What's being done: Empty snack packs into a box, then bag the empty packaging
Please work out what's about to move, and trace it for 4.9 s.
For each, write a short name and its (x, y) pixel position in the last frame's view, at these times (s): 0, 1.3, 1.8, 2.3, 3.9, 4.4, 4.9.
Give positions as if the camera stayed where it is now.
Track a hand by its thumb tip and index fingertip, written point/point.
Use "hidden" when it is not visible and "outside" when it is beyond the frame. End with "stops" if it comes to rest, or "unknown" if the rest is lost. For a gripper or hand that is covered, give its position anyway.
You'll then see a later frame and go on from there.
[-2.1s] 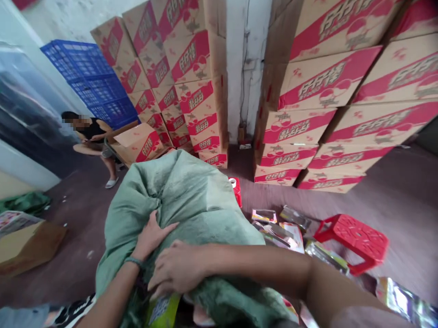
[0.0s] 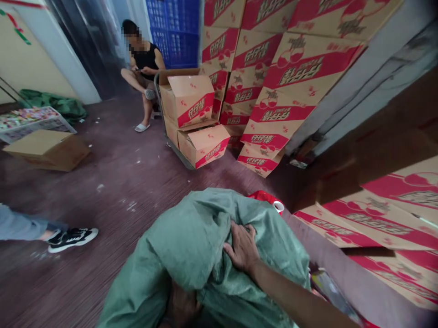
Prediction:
green woven sack: (205, 264) (206, 250) (203, 246) (203, 244) outside outside outside
left hand: (196, 292)/(198, 280) (191, 257)/(195, 255) unknown
right hand: (225, 243)/(229, 223) (235, 212)/(239, 200) (235, 223)/(243, 218) (235, 218)/(243, 213) outside/(370, 307) outside/(326, 308) (410, 248)/(397, 253)

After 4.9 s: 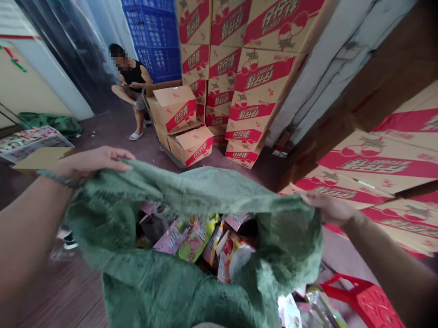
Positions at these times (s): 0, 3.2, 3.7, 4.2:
green woven sack: (195, 246) (290, 297) stops
left hand: (137, 164)/(137, 162) outside unknown
right hand: (281, 179)/(283, 186) outside outside outside

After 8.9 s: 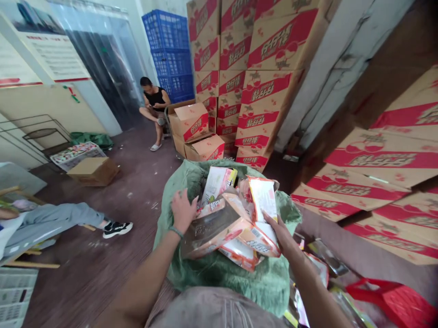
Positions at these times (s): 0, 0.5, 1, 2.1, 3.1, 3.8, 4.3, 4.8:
green woven sack: (226, 246) (219, 232) (218, 230) hidden (220, 253) (219, 244) (220, 229) (209, 235)
orange pack with clear window: (214, 228) (186, 232) (186, 232) (205, 200) (229, 192) (223, 190) (183, 204) (177, 207)
crumpled orange and white pack: hidden hidden (214, 179) (212, 191) stops
left hand: (196, 198)/(187, 191) (142, 192)/(148, 193) (141, 196)/(128, 188) (197, 195)/(204, 187) (184, 197)/(178, 185) (167, 178)/(169, 181) (143, 145)/(151, 145) (139, 150)/(135, 142)

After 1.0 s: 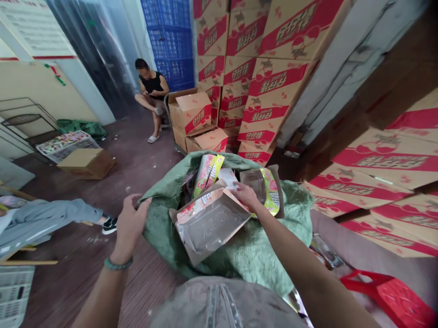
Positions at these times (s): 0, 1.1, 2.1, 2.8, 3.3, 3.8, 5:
green woven sack: (229, 232) hidden (229, 253) (227, 243) (234, 233) (222, 239) (217, 218)
orange pack with clear window: (211, 223) (219, 203) (255, 199) (250, 198) (198, 210) (186, 210) (192, 197)
crumpled orange and white pack: (228, 180) (229, 195) stops
left hand: (153, 204)/(136, 195) (209, 197)/(215, 188) (195, 200)/(188, 186) (174, 178)/(176, 181) (150, 142)/(159, 143) (145, 148)/(139, 138) unknown

